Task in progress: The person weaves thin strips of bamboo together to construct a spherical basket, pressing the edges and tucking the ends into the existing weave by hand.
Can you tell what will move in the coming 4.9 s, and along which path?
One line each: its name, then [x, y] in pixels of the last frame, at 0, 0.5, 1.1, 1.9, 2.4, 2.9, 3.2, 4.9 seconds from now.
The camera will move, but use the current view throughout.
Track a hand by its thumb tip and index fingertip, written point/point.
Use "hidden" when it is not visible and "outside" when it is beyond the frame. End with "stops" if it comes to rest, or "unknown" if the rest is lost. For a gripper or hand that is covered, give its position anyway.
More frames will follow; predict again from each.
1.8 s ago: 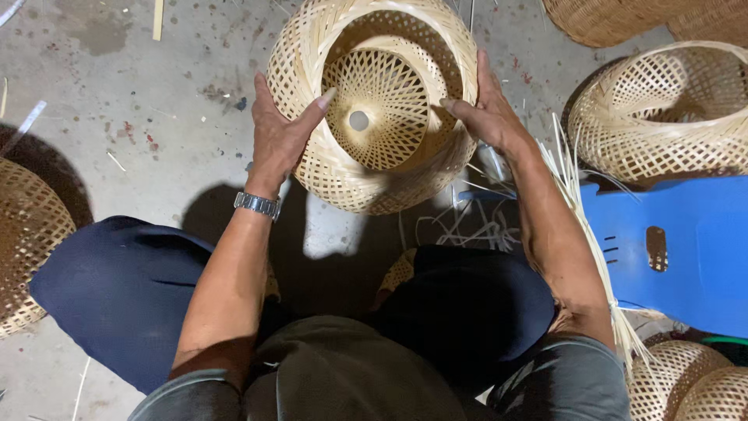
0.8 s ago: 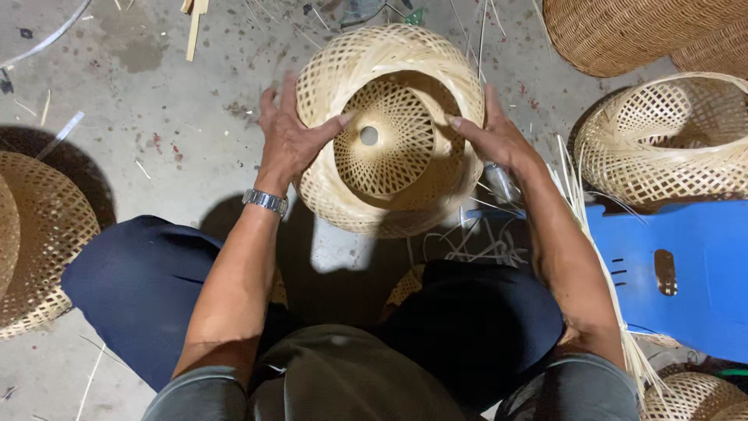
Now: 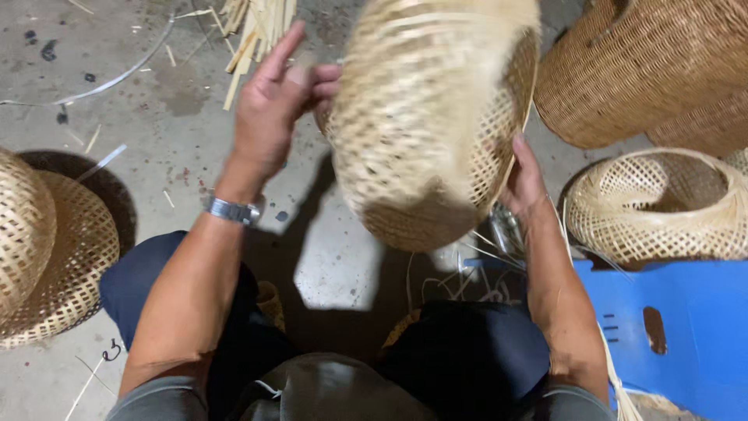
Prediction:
woven bamboo basket with cone base: [430, 117] [504, 171] [156, 55] hidden hidden hidden hidden hidden
left hand: [308, 81]/[298, 34] [392, 100]/[390, 95] outside unknown
right hand: [517, 133]/[490, 129] [472, 151]/[452, 154] [406, 193]/[396, 198] [410, 199]/[402, 202] [410, 204]/[403, 203] [406, 211]/[400, 207] [412, 211]/[406, 207] [411, 208]/[411, 200]

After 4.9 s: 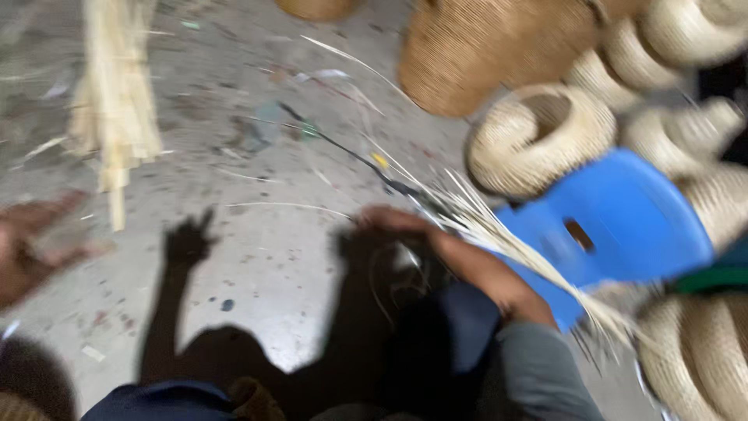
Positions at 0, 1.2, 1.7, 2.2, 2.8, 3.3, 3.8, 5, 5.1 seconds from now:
woven bamboo basket with cone base: [541, 140] [517, 137] [391, 98] [263, 116] [248, 116] [259, 107] [306, 122] [366, 102] [357, 107]
left hand: [94, 260]/[76, 207] [239, 303]/[242, 260] [303, 210]/[312, 159] [284, 201]/[288, 172] [71, 133]/[117, 103] [123, 145]/[168, 126] [197, 147]/[216, 129] [257, 153]/[243, 139] [259, 144]/[221, 117]
right hand: [360, 233]/[357, 226] [512, 179]/[513, 160] [464, 138]/[451, 129] [411, 101]/[378, 94] [414, 94]/[382, 86] [385, 133]/[402, 76] [415, 134]/[408, 105] [446, 137]/[414, 134] [445, 136]/[409, 134]

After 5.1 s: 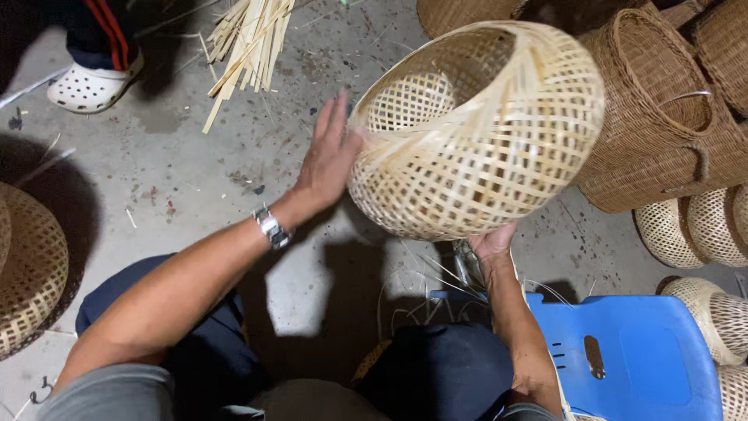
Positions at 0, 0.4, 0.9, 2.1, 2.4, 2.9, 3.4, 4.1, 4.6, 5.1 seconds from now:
woven bamboo basket with cone base: [473, 132] [449, 141] [483, 147] [356, 201] [353, 212] [351, 210] [349, 221] [344, 226] [339, 221] [337, 218]
left hand: [370, 124]/[344, 87] [408, 193]/[396, 126] [359, 130]/[326, 95] [317, 171]/[279, 136] [316, 186]/[287, 136] [321, 171]/[311, 126] [374, 209]/[390, 152] [361, 200]/[388, 150] [336, 192]/[365, 142] [335, 194]/[361, 158]
right hand: [516, 197]/[481, 180] [504, 201]/[468, 185] [506, 196]/[469, 179] [422, 200]/[443, 178] [421, 194]/[444, 164] [411, 200]/[413, 173] [404, 211]/[407, 180] [386, 230]/[402, 188] [378, 232]/[382, 192] [377, 226]/[379, 184]

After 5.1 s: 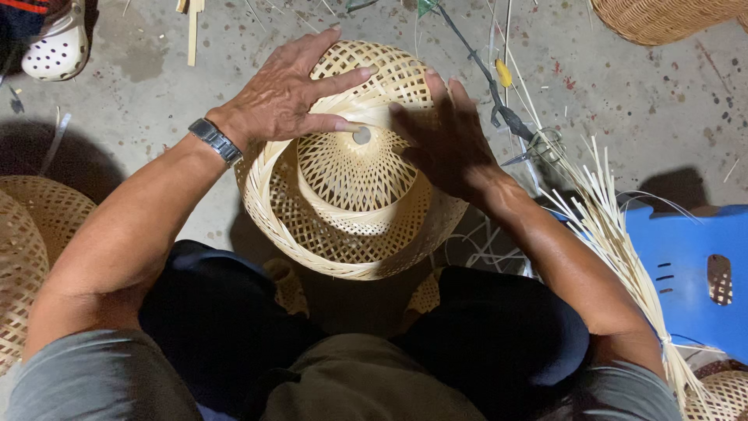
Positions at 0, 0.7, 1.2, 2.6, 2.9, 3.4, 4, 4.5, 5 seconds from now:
left hand: [343, 133]/[366, 79] [354, 138]/[371, 82] [339, 112]/[342, 52] [345, 121]/[356, 58] [341, 128]/[355, 62] [342, 118]/[359, 69] [329, 109]/[336, 57] [335, 125]/[324, 32] [322, 123]/[329, 50]
right hand: [406, 159]/[396, 109] [408, 152]/[389, 110] [425, 139]/[425, 95] [410, 140]/[403, 99] [412, 135]/[401, 99] [411, 132]/[399, 102] [419, 149]/[444, 76] [422, 148]/[438, 83] [426, 129]/[419, 88]

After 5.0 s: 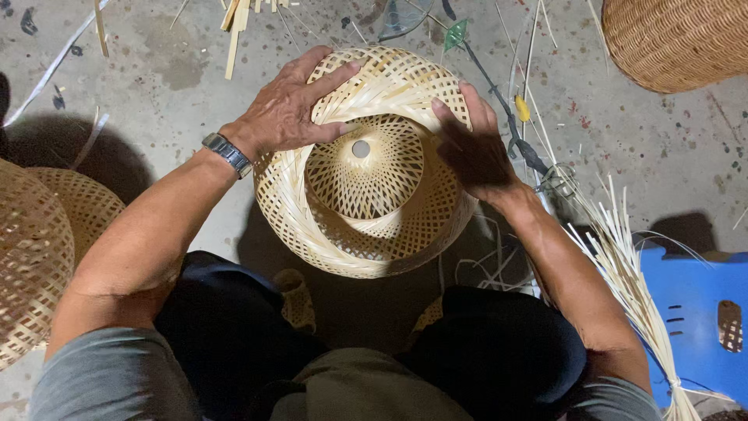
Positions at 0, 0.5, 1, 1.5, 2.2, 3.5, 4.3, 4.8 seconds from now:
woven bamboo basket with cone base: [366, 161] [365, 163] [364, 164] [362, 166] [372, 136] [385, 182] stops
left hand: [343, 134]/[355, 67] [354, 143]/[371, 83] [354, 140]/[372, 103] [353, 145]/[373, 108] [333, 112]/[305, 45] [361, 140]/[383, 99] [359, 139]/[384, 115] [364, 140]/[388, 115]
right hand: [443, 146]/[439, 107] [437, 151]/[432, 113] [430, 151]/[425, 117] [428, 150]/[421, 118] [451, 154]/[472, 96] [433, 161]/[429, 112] [428, 162]/[420, 116] [424, 159]/[430, 108]

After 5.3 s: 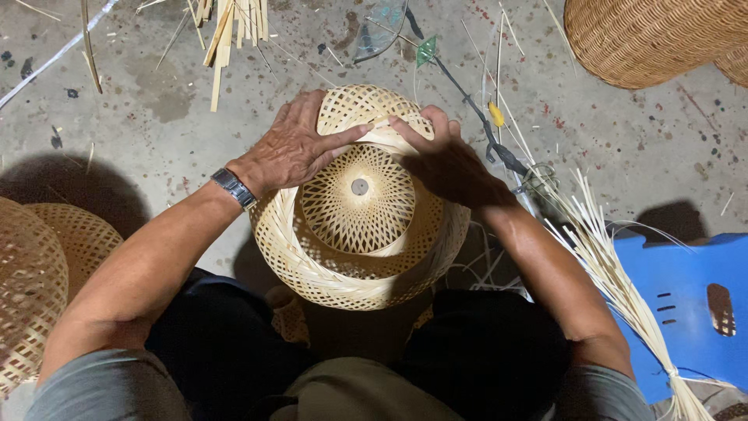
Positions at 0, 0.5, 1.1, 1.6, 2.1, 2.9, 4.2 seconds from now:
woven bamboo basket with cone base: [360, 196] [360, 197] [357, 188] [352, 187] [350, 199] [347, 201] [345, 203]
left hand: [344, 156]/[368, 131] [344, 154]/[366, 130] [321, 142]/[331, 118] [316, 160]/[290, 92] [331, 164]/[322, 96] [320, 157]/[336, 124] [328, 169]/[347, 137]
right hand: [398, 165]/[393, 126] [389, 173]/[392, 123] [407, 165]/[414, 115] [415, 184]/[421, 118] [388, 181]/[387, 119] [389, 173]/[376, 133] [383, 172]/[371, 130]

